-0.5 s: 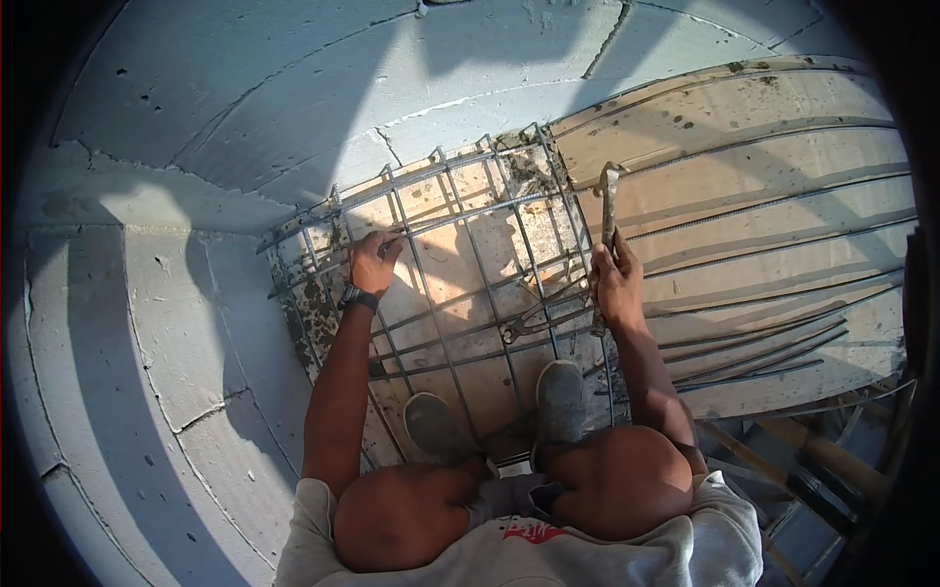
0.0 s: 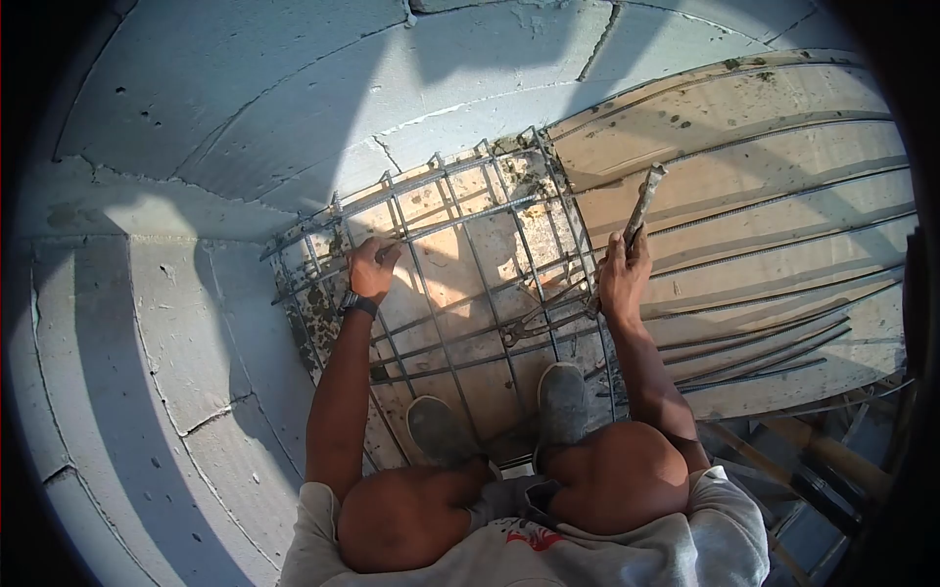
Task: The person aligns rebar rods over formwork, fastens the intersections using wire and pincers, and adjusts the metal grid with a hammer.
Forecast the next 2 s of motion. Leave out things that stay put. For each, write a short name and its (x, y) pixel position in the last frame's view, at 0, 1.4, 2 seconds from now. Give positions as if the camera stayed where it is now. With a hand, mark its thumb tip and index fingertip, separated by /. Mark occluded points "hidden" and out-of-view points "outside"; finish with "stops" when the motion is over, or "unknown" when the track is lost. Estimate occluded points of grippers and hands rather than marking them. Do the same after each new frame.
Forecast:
metal claw hammer: (636, 223) (545, 244) (597, 224)
right hand: (611, 237)/(613, 228) (553, 257)/(560, 237) (581, 244)/(590, 224)

